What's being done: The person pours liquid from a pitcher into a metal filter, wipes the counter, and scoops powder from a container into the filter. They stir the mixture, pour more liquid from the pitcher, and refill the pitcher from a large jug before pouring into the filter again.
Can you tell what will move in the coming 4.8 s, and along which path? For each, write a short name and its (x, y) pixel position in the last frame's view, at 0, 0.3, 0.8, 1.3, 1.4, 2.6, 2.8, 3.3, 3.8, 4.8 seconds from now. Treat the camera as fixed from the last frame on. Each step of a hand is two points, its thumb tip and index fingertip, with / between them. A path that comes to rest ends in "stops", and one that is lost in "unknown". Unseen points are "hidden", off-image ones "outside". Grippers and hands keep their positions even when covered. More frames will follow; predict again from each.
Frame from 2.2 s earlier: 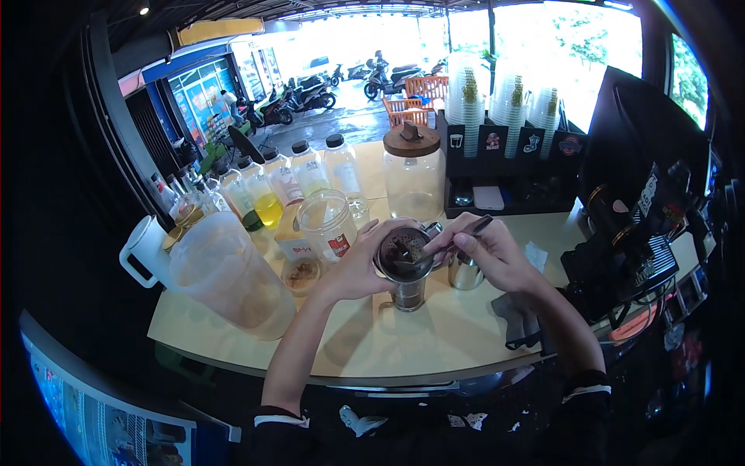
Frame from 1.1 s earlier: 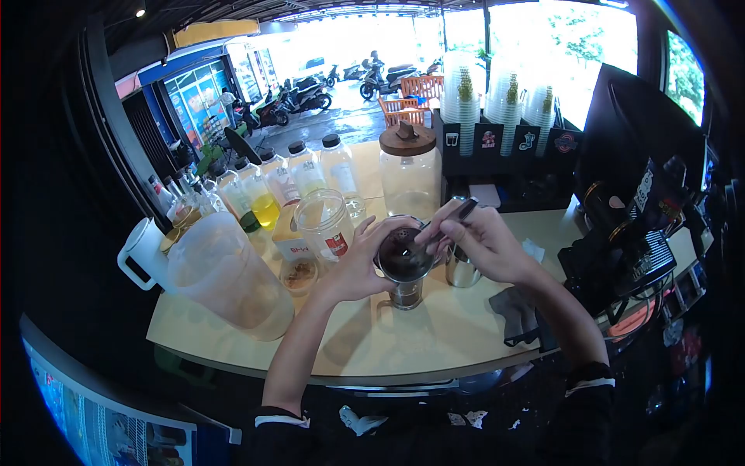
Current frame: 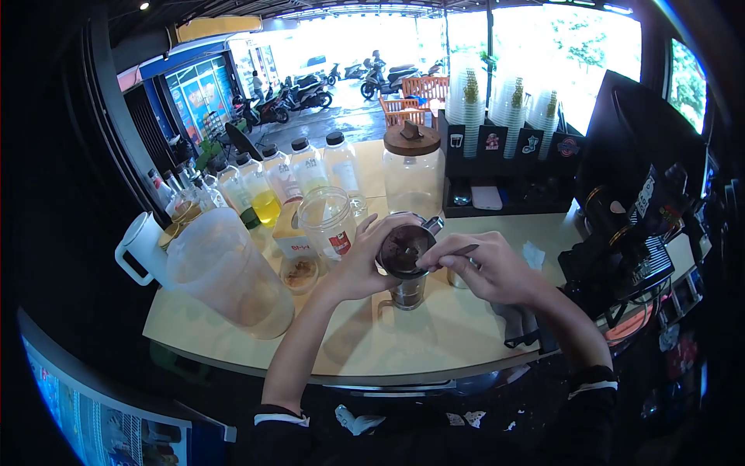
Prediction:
metal coffee drip filter: (406, 251) (406, 250) (408, 253) (410, 256) (411, 257) (409, 251) (408, 251) (401, 239) stops
metal spoon: (440, 256) (448, 246) (450, 240) (446, 238) (443, 242) (437, 219) (440, 217) (492, 224) (460, 274) (445, 307)
right hand: (446, 254)/(432, 259) (450, 245)/(434, 245) (451, 238)/(436, 243) (450, 237)/(438, 245) (446, 239)/(438, 245) (437, 209)/(429, 221) (438, 209)/(432, 221) (524, 209)/(512, 208) (478, 291)/(473, 280) (450, 335)/(450, 321)

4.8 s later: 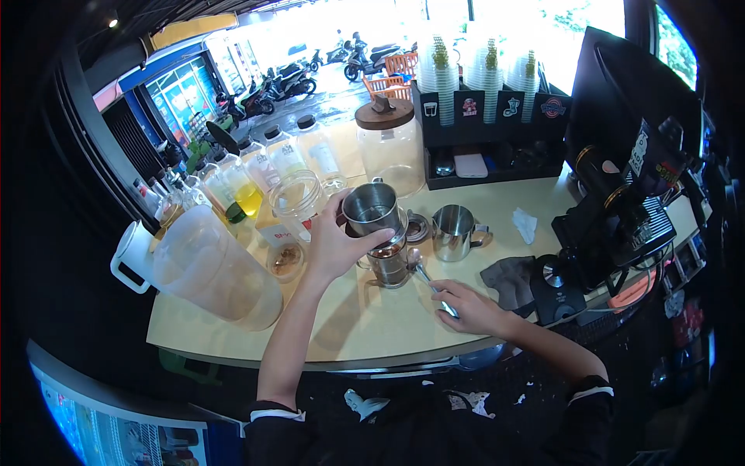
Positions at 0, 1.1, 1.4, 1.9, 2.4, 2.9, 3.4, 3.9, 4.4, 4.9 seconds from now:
small steel pitcher: (453, 232) (453, 219) (441, 185) (388, 159) (370, 159) (368, 161) (369, 161) (376, 157) (364, 162) (377, 159)
left hand: (389, 229)/(359, 190) (394, 244)/(362, 192) stops
right hand: (439, 312)/(438, 297) (481, 206)/(481, 213) (475, 166)/(481, 171) (402, 140)/(422, 138) (381, 144)/(398, 133) (379, 148)/(397, 140) (377, 152)/(392, 137) (389, 144)/(405, 135) (372, 149)/(388, 136) (388, 147)/(407, 135)

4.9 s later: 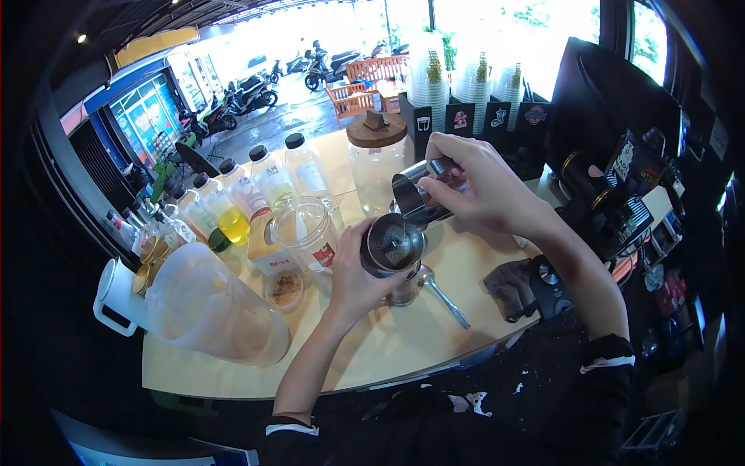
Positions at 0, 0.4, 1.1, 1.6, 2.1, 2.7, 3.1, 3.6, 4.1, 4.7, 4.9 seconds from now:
small steel pitcher: (420, 193) (396, 206) (409, 196) (420, 203) (418, 209) (411, 229) (410, 225) (421, 213) (426, 211) (459, 209) (469, 225)
right hand: (424, 178)/(441, 165) (398, 191)/(418, 175) (414, 179)/(431, 168) (425, 188)/(441, 177) (426, 195)/(443, 183) (416, 221)/(429, 204) (428, 215)/(437, 198) (426, 205)/(444, 191) (430, 200)/(448, 186) (464, 185)/(479, 183) (479, 200)/(489, 204)

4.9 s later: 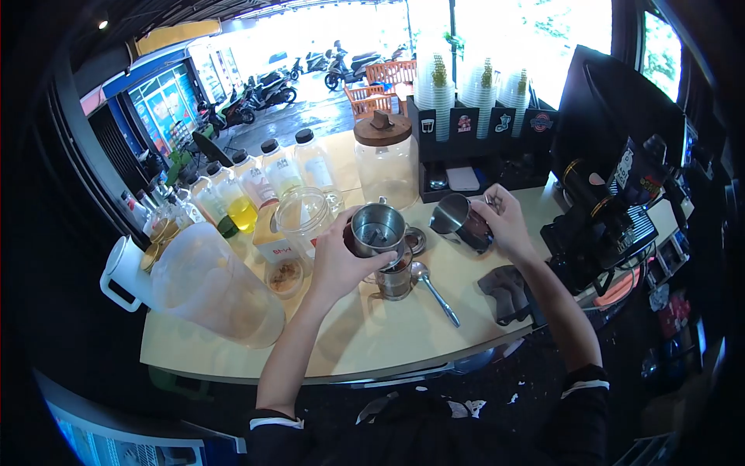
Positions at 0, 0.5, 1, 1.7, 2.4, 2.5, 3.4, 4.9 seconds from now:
metal coffee drip filter: (377, 231) (378, 235) (382, 235) (390, 243) stops
small steel pitcher: (461, 223) (459, 247) (461, 251) (461, 253) (455, 256) stops
clear powder jar with red label: (307, 223) (307, 223) (307, 223) (307, 223) (307, 223) (307, 223) (307, 223) (324, 250)
left hand: (395, 254)/(365, 209) (395, 255)/(365, 210) (395, 254)/(372, 212) (400, 265)/(376, 216) (393, 258)/(363, 204) (388, 261)/(360, 209) (314, 249)/(263, 226) (343, 268)/(298, 239)
right hand: (473, 200)/(483, 204) (479, 226)/(484, 233) (483, 239)/(485, 246) (476, 246)/(484, 230) (423, 204)/(424, 193) (426, 203)/(422, 192) (305, 195)/(306, 189) (298, 239)/(308, 233)

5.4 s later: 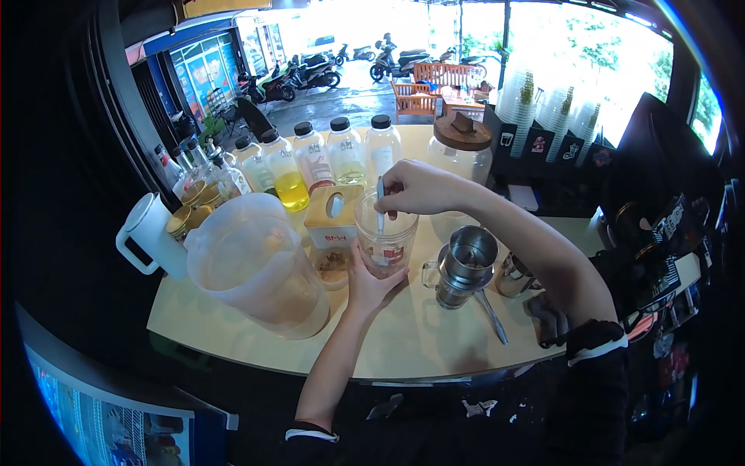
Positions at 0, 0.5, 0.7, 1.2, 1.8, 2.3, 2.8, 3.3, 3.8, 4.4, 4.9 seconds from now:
clear powder jar with red label: (387, 235) (385, 232) (385, 232) (383, 232) (383, 231) (376, 231) (372, 232) (373, 231) (372, 231) (377, 227) (381, 227)
white plastic spoon: (381, 206) (402, 195) (407, 192) (408, 194) (411, 187) (497, 198) (518, 225) (517, 225) (514, 236) (387, 185) hidden
left hand: (407, 267)/(364, 232) (405, 267)/(362, 232) (405, 267)/(361, 232) (404, 265)/(363, 231) (405, 266)/(361, 231) (406, 266)/(363, 233) (399, 265)/(367, 238) (403, 263)/(368, 237) (401, 265)/(362, 235) (398, 262)/(351, 229) (380, 262)/(344, 239)
right hand: (378, 205)/(391, 210) (402, 181)/(408, 191) (410, 172)/(416, 186) (414, 171)/(420, 184) (437, 158)/(437, 168) (530, 174)/(526, 189) (549, 212)/(541, 223) (551, 214)/(541, 225) (551, 220)/(542, 233) (398, 166)/(399, 171) (465, 203)/(465, 182)

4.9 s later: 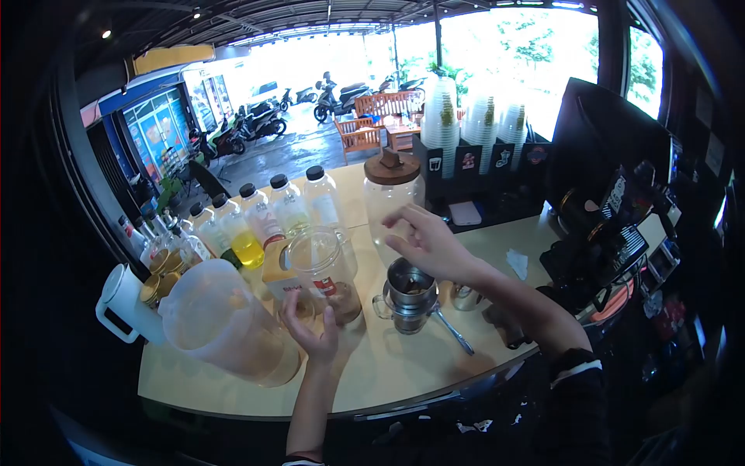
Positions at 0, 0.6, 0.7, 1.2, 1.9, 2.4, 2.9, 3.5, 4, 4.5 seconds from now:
small steel pitcher: (466, 297) (466, 297) (470, 285) (474, 286) (462, 244) (438, 246) (431, 243) (429, 244) (429, 238) (431, 232)
left hand: (330, 304)/(294, 289) (399, 296)/(371, 260) (404, 301)/(377, 263) (412, 304)/(381, 270) (409, 310)/(385, 274) stops
right hand: (389, 239)/(387, 220) (496, 263)/(492, 266) (497, 265)/(492, 272) (489, 287)/(490, 294) (483, 221)/(492, 223) (443, 226)/(457, 221) (434, 232)/(445, 221) (432, 234)/(442, 221) (431, 228)/(443, 214) (433, 219)/(444, 208)

